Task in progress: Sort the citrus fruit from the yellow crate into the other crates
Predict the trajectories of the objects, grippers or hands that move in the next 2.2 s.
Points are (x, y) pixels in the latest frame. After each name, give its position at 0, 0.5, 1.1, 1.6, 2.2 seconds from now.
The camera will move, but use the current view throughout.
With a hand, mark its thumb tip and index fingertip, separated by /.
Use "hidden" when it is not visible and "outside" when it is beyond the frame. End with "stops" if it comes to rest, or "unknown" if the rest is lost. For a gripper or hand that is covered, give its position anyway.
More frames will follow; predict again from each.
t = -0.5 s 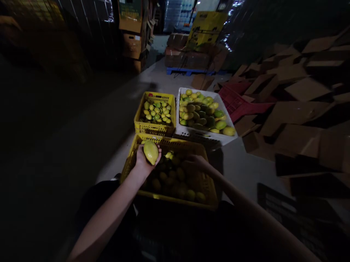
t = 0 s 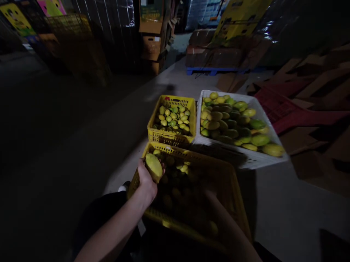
large yellow lemon: (154, 167) (165, 170) (176, 186) (179, 182) (177, 178)
yellow-green lemon: hidden (196, 181) (209, 195) (204, 192) (200, 196)
left hand: (145, 158)/(153, 154) (158, 157)/(170, 160) (171, 168)/(181, 175) (170, 166)/(177, 170) (174, 165)/(182, 167)

